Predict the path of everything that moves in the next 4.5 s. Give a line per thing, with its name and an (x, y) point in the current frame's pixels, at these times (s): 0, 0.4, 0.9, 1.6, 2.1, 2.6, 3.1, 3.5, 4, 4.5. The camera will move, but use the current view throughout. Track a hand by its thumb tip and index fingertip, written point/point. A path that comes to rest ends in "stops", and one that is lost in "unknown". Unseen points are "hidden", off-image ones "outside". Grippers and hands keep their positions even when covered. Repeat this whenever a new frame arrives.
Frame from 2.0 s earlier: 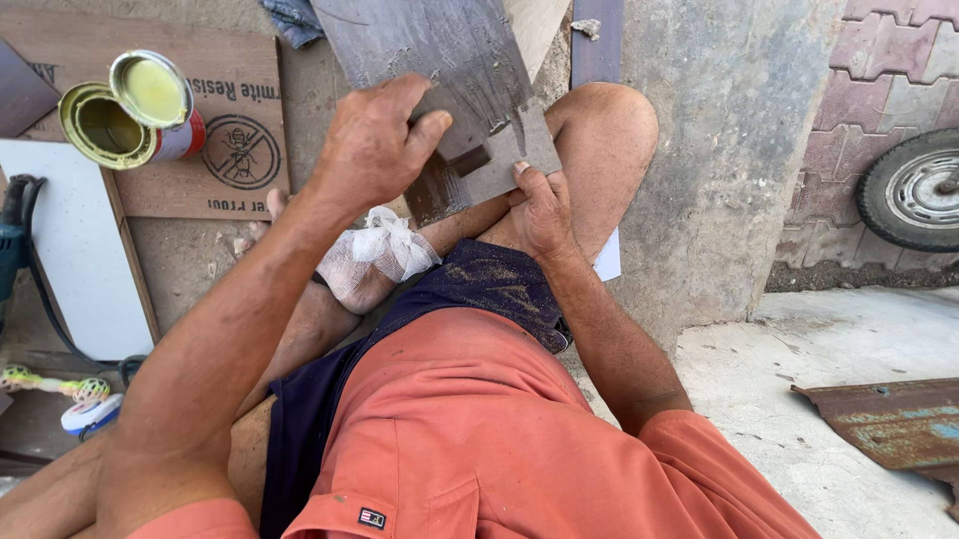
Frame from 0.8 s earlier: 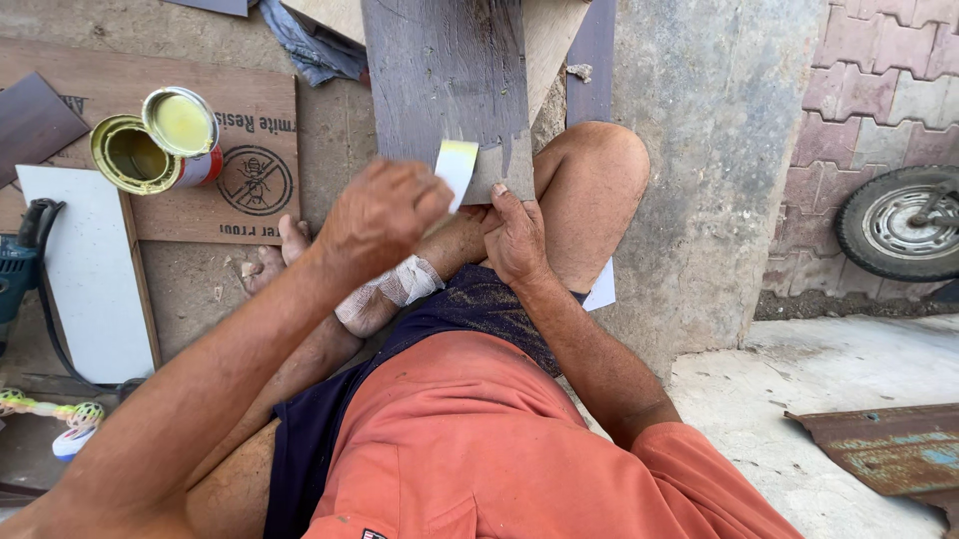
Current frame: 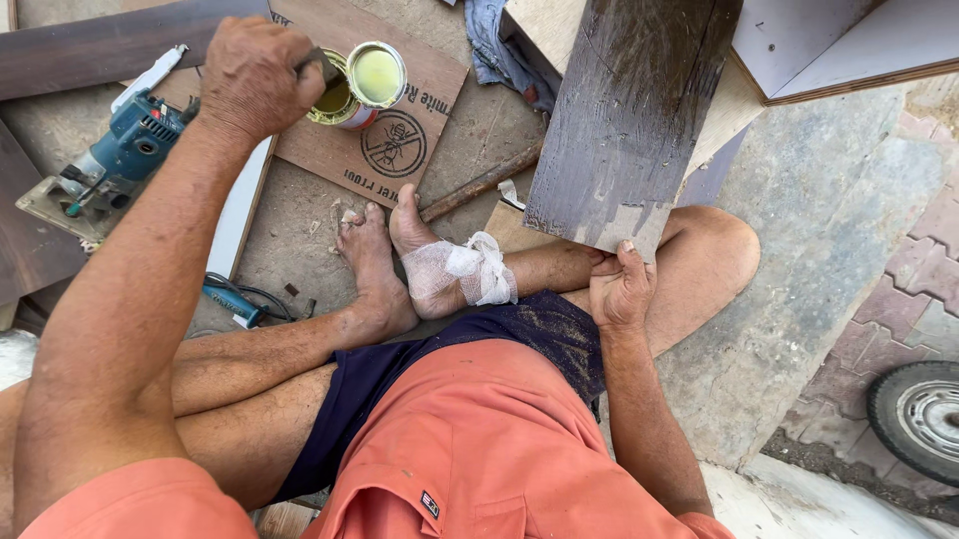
dark wood-grain laminate sheet: (632, 108) (637, 115) (640, 113) (602, 134) (594, 129) (592, 128) (588, 127) (590, 123) (585, 124) (593, 135)
flat laminate glue spreader strip: (318, 66) (326, 82) (288, 71) (581, 202) (567, 264) (560, 253) (599, 218) (603, 190) (588, 206) (553, 107)
left hand: (308, 54)/(297, 62) (329, 74)/(318, 79) (256, 42)/(257, 44) (555, 196)/(555, 193) (537, 272)/(552, 262) (534, 262)/(548, 259) (585, 226)/(593, 224) (580, 192)/(584, 187) (576, 203)/(566, 195) (556, 88)/(550, 63)
right hand: (628, 247)/(630, 223) (633, 249)/(634, 225) (648, 253)/(632, 223) (637, 246)/(605, 217) (620, 245)/(598, 213) (616, 244)/(592, 213) (608, 247)/(587, 218) (604, 249)/(582, 219) (607, 247)/(583, 216) (593, 250)/(575, 225)

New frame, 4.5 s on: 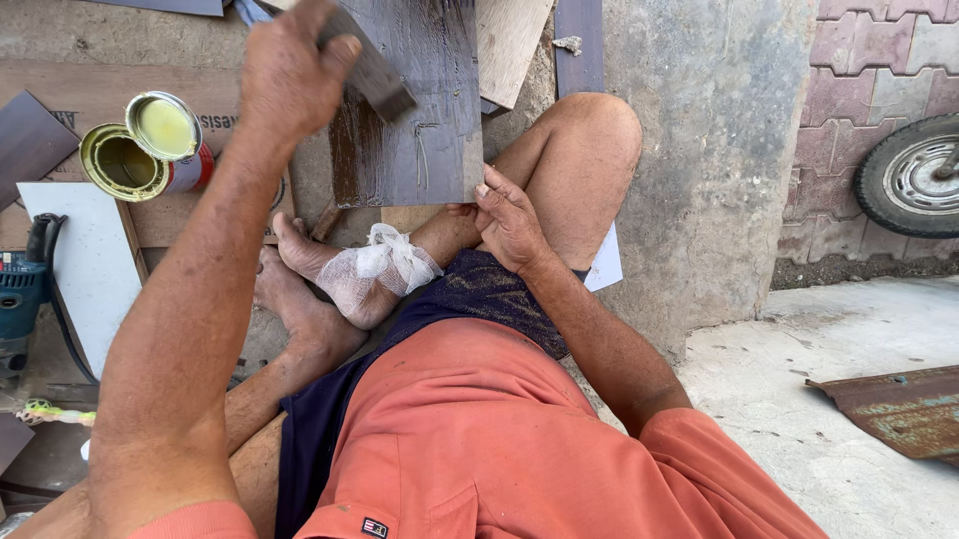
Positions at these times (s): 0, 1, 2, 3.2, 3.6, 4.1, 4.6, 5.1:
dark wood-grain laminate sheet: (420, 75) (398, 37) (373, 71) (371, 99) (366, 103) (375, 96) (376, 88) (370, 104)
flat laminate glue spreader strip: (367, 67) (432, 106) (423, 152) (427, 194) (424, 228) (357, 150) (388, 146) (395, 175)
left hand: (356, 46)/(338, 25) (433, 91)/(419, 58) (420, 149)/(409, 134) (417, 220)/(426, 198) (419, 267)/(424, 238) (345, 153)/(333, 140) (388, 142)/(364, 105) (399, 178)/(390, 160)
right hand: (480, 187)/(455, 171) (504, 101)/(450, 126) (446, 103)/(432, 128) (443, 105)/(425, 123) (447, 107)/(432, 125) (442, 103)/(426, 121) (441, 107)/(424, 124) (438, 105)/(432, 129)

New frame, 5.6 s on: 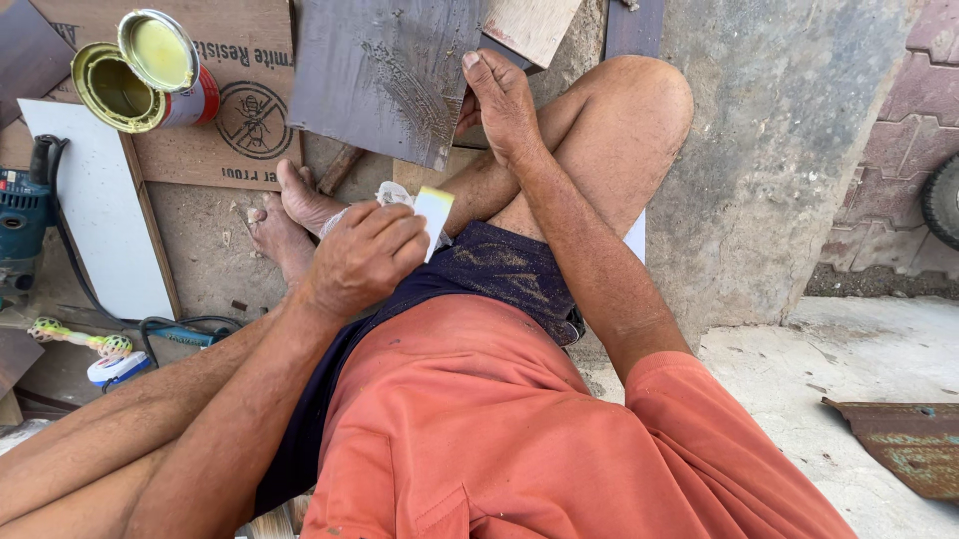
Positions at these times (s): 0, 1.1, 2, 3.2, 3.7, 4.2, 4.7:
dark wood-grain laminate sheet: (387, 60) (386, 59) (406, 48) (424, 86) (447, 61) (404, 48) (399, 69)
flat laminate glue spreader strip: (429, 222) (377, 161) (278, 77) (407, 54) (428, 105) (434, 136) (399, 144)
left hand: (415, 253)/(423, 236) (362, 149)/(337, 159) (266, 89)/(243, 75) (396, 23)/(394, 20) (421, 69)/(425, 63) (422, 115)/(433, 104) (376, 150)/(370, 129)
right hand: (469, 51)/(460, 78) (465, 53)/(458, 80) (478, 52)/(462, 75) (484, 66)/(468, 85) (480, 67)/(464, 83) (476, 56)/(463, 80) (474, 47)/(461, 70)

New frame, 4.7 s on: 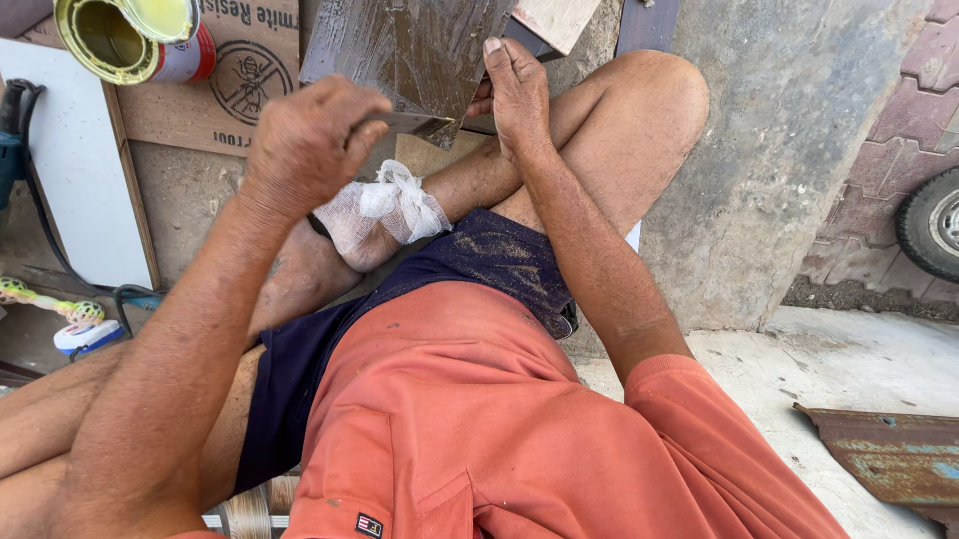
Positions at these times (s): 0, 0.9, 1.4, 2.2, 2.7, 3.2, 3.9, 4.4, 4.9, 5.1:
dark wood-grain laminate sheet: (408, 45) (401, 45) (406, 40) (429, 12) outside outside outside outside hidden hidden
flat laminate glue spreader strip: (405, 123) (421, 157) (411, 126) (421, 127) (382, 41) outside (103, 63) outside outside outside
left hand: (381, 128)/(376, 105) (388, 175)/(380, 171) (401, 128)/(387, 125) (407, 119)/(399, 110) (372, 30)/(356, 15) outside (301, 152)/(294, 153) (320, 187)/(318, 183) outside outside
right hand: (487, 28)/(471, 51) (488, 31)/(470, 54) (490, 27)/(474, 52) (496, 32)/(485, 61) (494, 41)/(482, 71) (520, 63)/(502, 87) outside outside outside (400, 108)/(387, 48)

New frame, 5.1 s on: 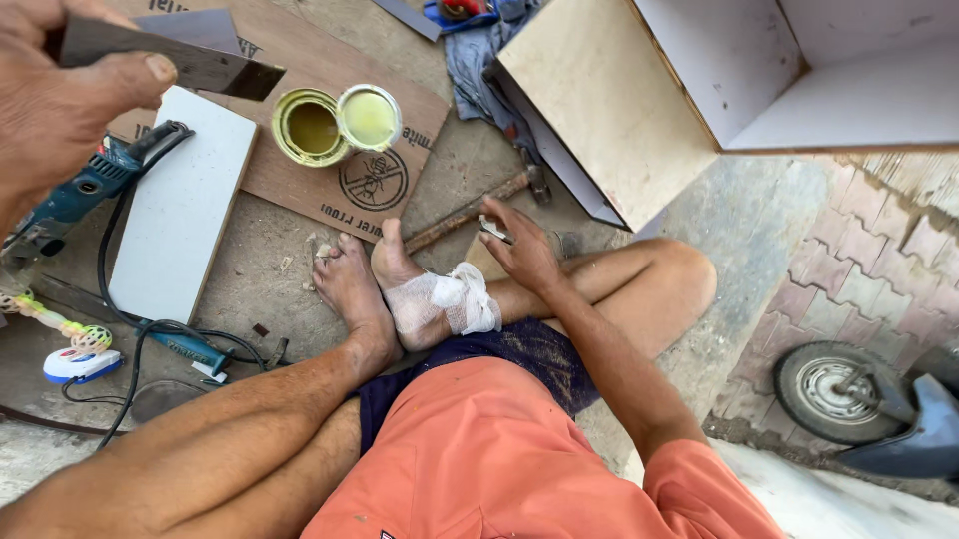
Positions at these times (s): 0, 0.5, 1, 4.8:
flat laminate glue spreader strip: (177, 63) (234, 51) hidden hidden
left hand: (163, 74)/(145, 69) (219, 55)/(213, 51) unknown
right hand: (479, 229)/(486, 186) (526, 229)/(532, 196) (529, 198)/(530, 171) (663, 239)/(666, 226)

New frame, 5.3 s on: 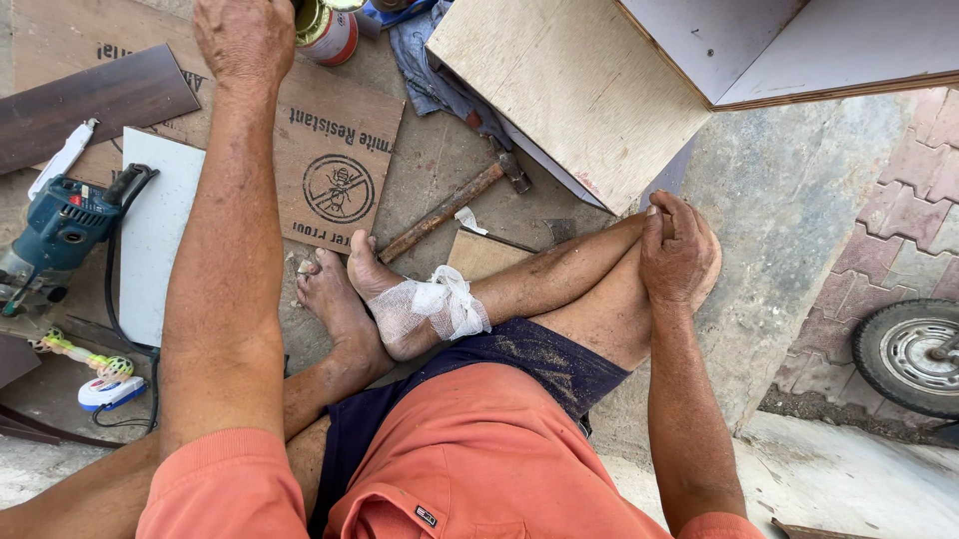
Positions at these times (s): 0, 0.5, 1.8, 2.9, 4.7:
flat laminate glue spreader strip: hidden outside (479, 37) (412, 69) hidden
right hand: (655, 210)/(658, 196) (653, 210)/(655, 195) (635, 209)/(641, 196) (630, 211)/(638, 197) (640, 215)/(643, 206)

